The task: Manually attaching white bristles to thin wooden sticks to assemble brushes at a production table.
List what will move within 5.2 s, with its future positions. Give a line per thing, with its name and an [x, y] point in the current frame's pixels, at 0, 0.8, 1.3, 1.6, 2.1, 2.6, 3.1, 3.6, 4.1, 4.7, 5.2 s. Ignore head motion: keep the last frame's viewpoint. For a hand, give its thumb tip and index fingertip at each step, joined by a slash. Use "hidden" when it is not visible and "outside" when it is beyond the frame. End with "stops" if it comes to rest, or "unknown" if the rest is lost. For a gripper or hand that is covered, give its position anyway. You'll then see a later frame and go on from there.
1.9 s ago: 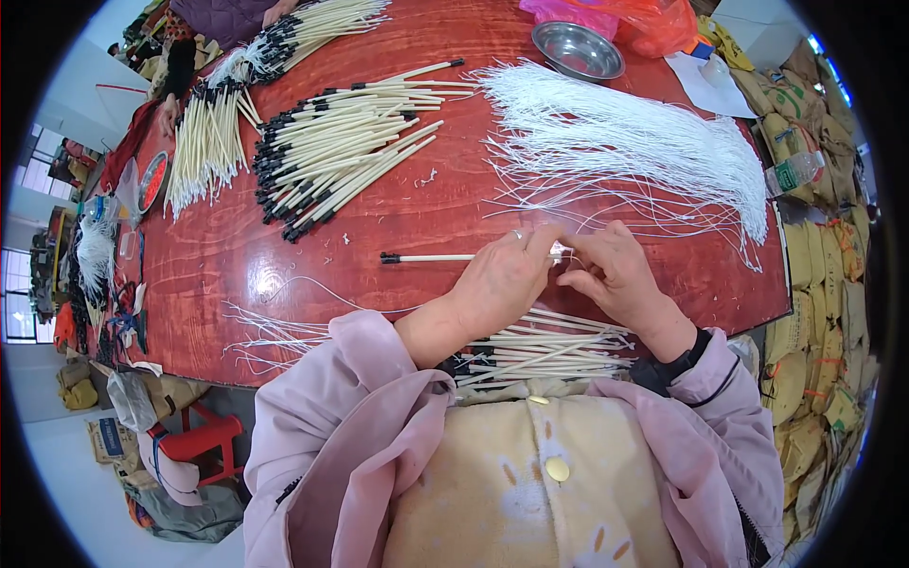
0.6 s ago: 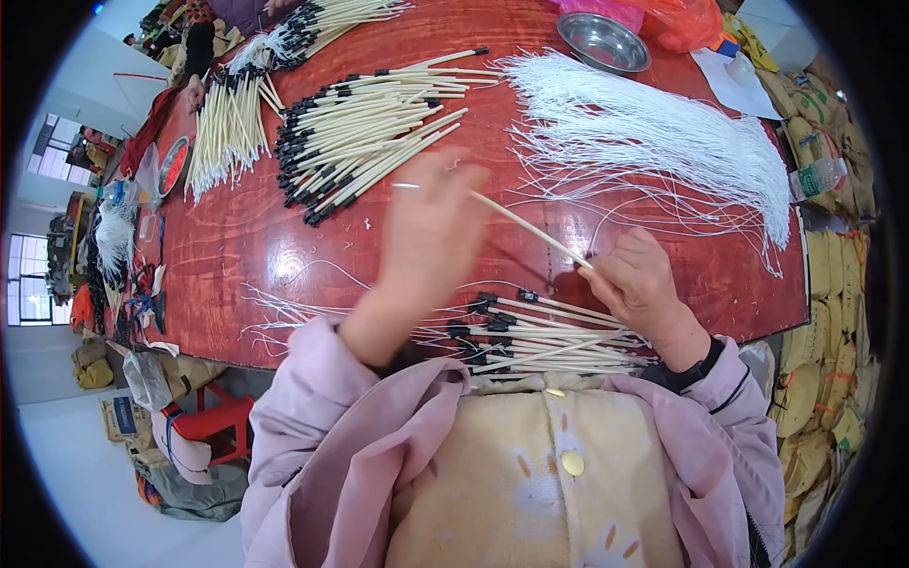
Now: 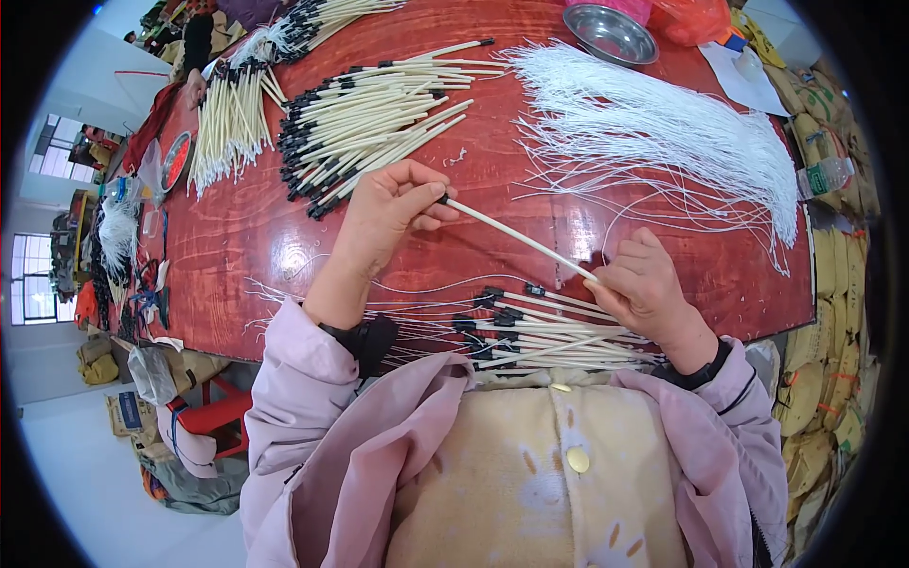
cream stick with black tip: [517, 236] [543, 305] [572, 310] hidden hidden hidden hidden hidden hidden hidden hidden
cream stick with black tip: [403, 153] [403, 153] [403, 153] [403, 153] [403, 153] [403, 153] [403, 153] [403, 153] [403, 153] [387, 167] [333, 275]
thin white string: [612, 224] [350, 281] [376, 305] hidden hidden hidden hidden hidden hidden hidden hidden
thin white string: hidden hidden hidden hidden [649, 223] [590, 227] [584, 205] [528, 244] stops
thin white string: hidden hidden hidden hidden hidden [576, 211] [577, 195] [542, 190] stops
left hand: [440, 184]/[447, 182] [207, 282]/[212, 285] [265, 271]/[251, 253] [574, 232]/[581, 214] [578, 224]/[573, 211] [473, 202]/[466, 202] [482, 152]/[470, 151] [422, 236]/[409, 232] [447, 142]/[436, 132] [436, 145]/[445, 131] [373, 258]/[375, 248]
right hand: [590, 284]/[600, 282] [630, 336]/[635, 327] [643, 298]/[643, 257] [633, 259]/[636, 220] [625, 269]/[625, 231] [617, 268]/[613, 231] stops

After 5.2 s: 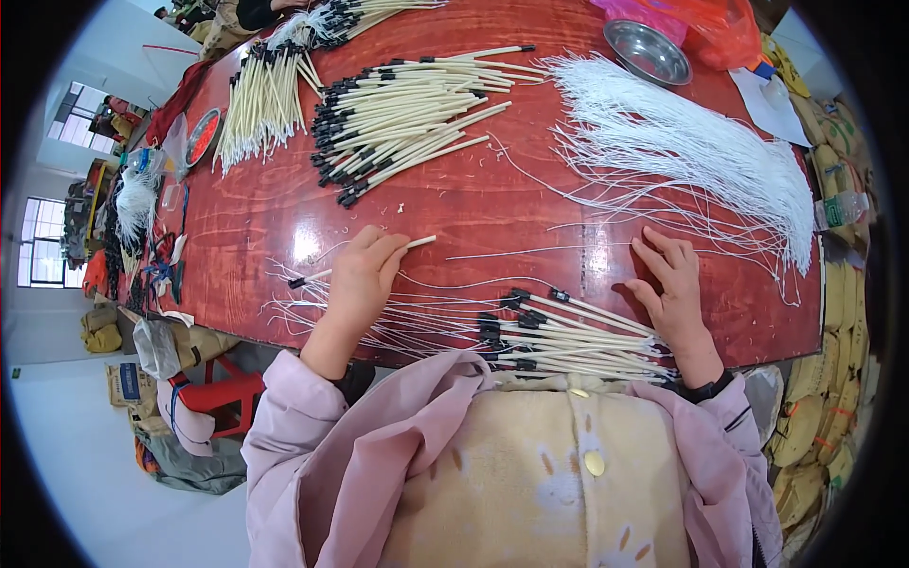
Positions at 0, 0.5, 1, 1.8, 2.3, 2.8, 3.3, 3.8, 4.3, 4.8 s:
cream stick with black tip: [362, 263] [369, 278] [381, 272] [507, 247] [569, 293] [592, 314] [592, 314] hidden hidden hidden
thin white string: [551, 248] [548, 250] [554, 247] [675, 247] [380, 259] [399, 292] hidden hidden hidden hidden
thin white string: hidden hidden hidden hidden [642, 219] [642, 219] [607, 253] [574, 248] [565, 246] [564, 243]
left hand: [403, 250]/[406, 240] [407, 272]/[412, 259] [416, 270]/[427, 253] [424, 251]/[415, 238] [254, 242]/[258, 241] [478, 239]/[470, 219] [513, 270]/[512, 261] [470, 245]/[468, 240] [471, 234]/[464, 228] [461, 239]/[460, 232]
right hand: [633, 285]/[638, 242] [634, 284]/[639, 242] [635, 286]/[639, 242] [592, 273]/[590, 244] [643, 302]/[650, 303] [635, 339]/[646, 302] [643, 299]/[651, 252] [628, 302]/[640, 247] stops

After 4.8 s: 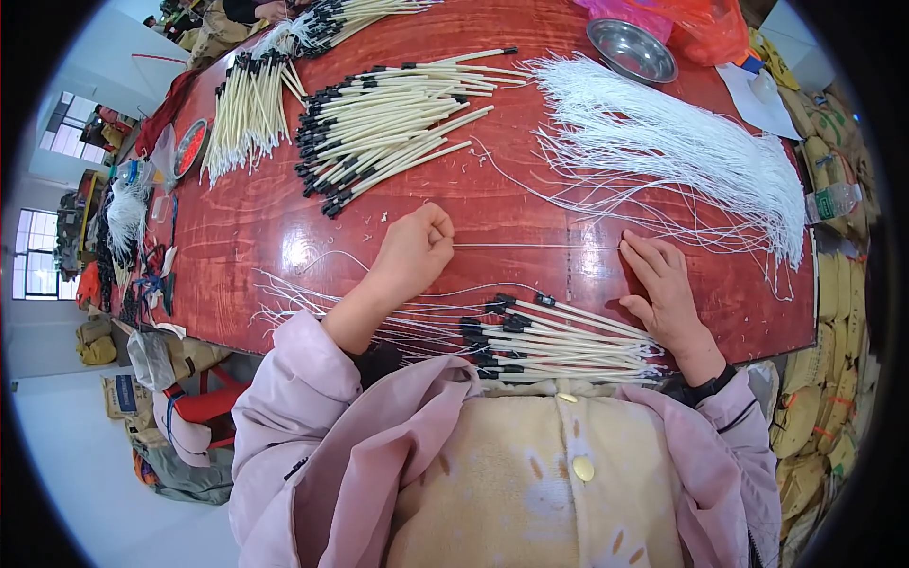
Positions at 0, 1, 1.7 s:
cream stick with black tip: [399, 169] [359, 233] [363, 273]
left hand: [445, 244]/[444, 238] [395, 217]/[397, 211] [395, 262]/[397, 256]

